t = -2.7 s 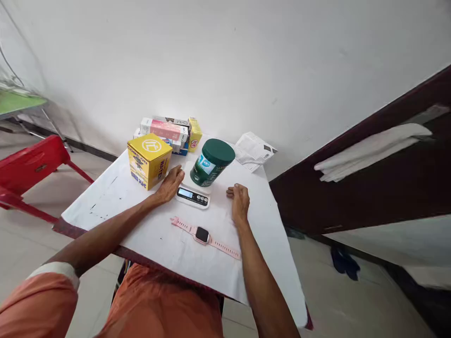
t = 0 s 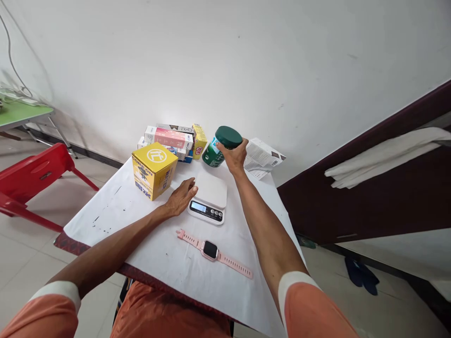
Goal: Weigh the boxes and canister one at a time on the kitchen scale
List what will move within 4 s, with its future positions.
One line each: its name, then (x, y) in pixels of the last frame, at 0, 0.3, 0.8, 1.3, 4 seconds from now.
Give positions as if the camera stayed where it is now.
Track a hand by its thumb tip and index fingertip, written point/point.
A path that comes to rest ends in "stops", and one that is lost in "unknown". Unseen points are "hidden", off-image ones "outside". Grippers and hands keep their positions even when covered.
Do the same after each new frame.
white printed box: (263, 158) (263, 158) (263, 158) (260, 159) (229, 183)
right hand: (217, 144)/(236, 137) (209, 149)/(228, 142) (246, 146)/(270, 134) (261, 163)/(278, 157) (234, 194)/(237, 182)

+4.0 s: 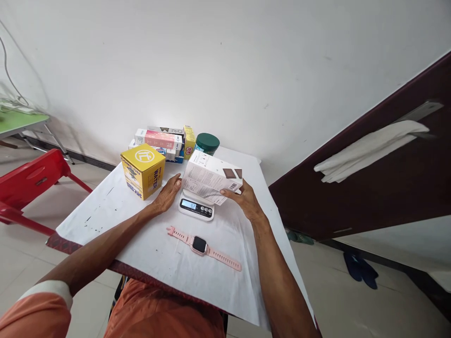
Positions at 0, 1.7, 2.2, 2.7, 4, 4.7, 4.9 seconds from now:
white printed box: (212, 178) (208, 133) stops
yellow cube box with round logo: (144, 170) (144, 170) (142, 169) (157, 151) (216, 172) stops
right hand: (219, 189)/(224, 178) (222, 158)/(229, 154) (128, 177)/(157, 142) (145, 164)/(183, 130) (245, 188)/(244, 186) (222, 193)/(236, 185) (205, 186)/(229, 171)

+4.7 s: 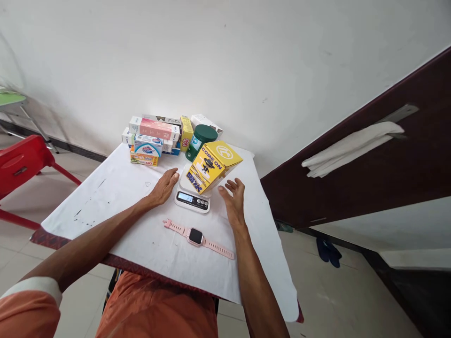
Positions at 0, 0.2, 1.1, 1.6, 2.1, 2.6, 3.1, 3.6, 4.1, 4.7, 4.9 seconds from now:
green canister: (200, 140) (200, 140) (200, 140) (200, 140) (203, 142) (216, 134) (211, 162) stops
yellow cube box with round logo: (213, 165) (213, 165) (250, 156) (248, 146) stops
right hand: (220, 186)/(232, 178) (203, 179)/(226, 165) (238, 160)/(257, 161) (234, 152)/(255, 150) (193, 139)/(219, 128) (209, 132)/(231, 124) (206, 159)/(225, 145) (208, 170)/(224, 152) (232, 179)/(229, 184) (230, 180)/(228, 185) (228, 181)/(236, 175)

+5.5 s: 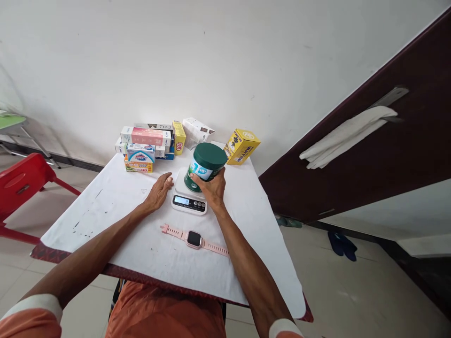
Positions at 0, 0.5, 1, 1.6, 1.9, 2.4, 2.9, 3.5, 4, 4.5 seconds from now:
green canister: (205, 166) (250, 163) (248, 161) stops
white printed box: (197, 133) (197, 133) (197, 133) (194, 136) (196, 137) (205, 140) (206, 157) (202, 170) stops
right hand: (192, 173)/(212, 164) (237, 165)/(257, 163) unknown

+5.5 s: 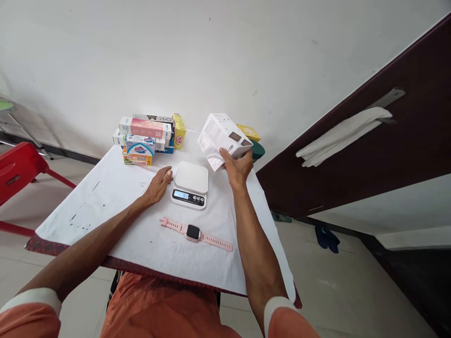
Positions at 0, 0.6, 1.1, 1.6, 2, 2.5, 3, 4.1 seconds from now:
flat yellow snack box: (179, 131) (179, 131) (179, 131) (179, 131) (180, 129) (203, 125) (198, 167) (198, 169)

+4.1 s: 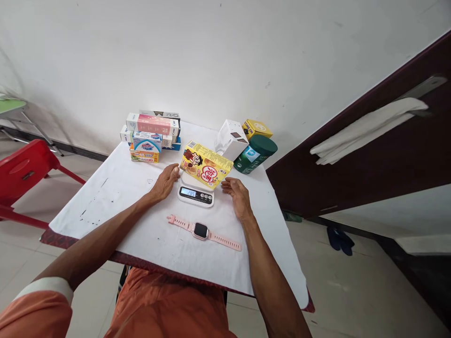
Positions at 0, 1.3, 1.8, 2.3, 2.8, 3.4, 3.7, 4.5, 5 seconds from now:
flat yellow snack box: (206, 166) (245, 160) stops
blue and white soap box: (147, 143) (147, 143) (147, 143) (147, 143) (145, 143) (147, 136) (201, 153) (206, 165) (206, 165)
left hand: (177, 166)/(180, 166) (177, 166)/(180, 167) (177, 166)/(181, 168) (176, 168)/(174, 157) (161, 153)/(125, 135) (162, 140)/(134, 123) (210, 160)/(192, 136) (207, 164)/(192, 148) (175, 155)/(169, 151)
right hand: (230, 179)/(225, 179) (249, 160)/(263, 151) (235, 172)/(244, 171) (236, 181)/(244, 182) (236, 184)/(240, 183) stops

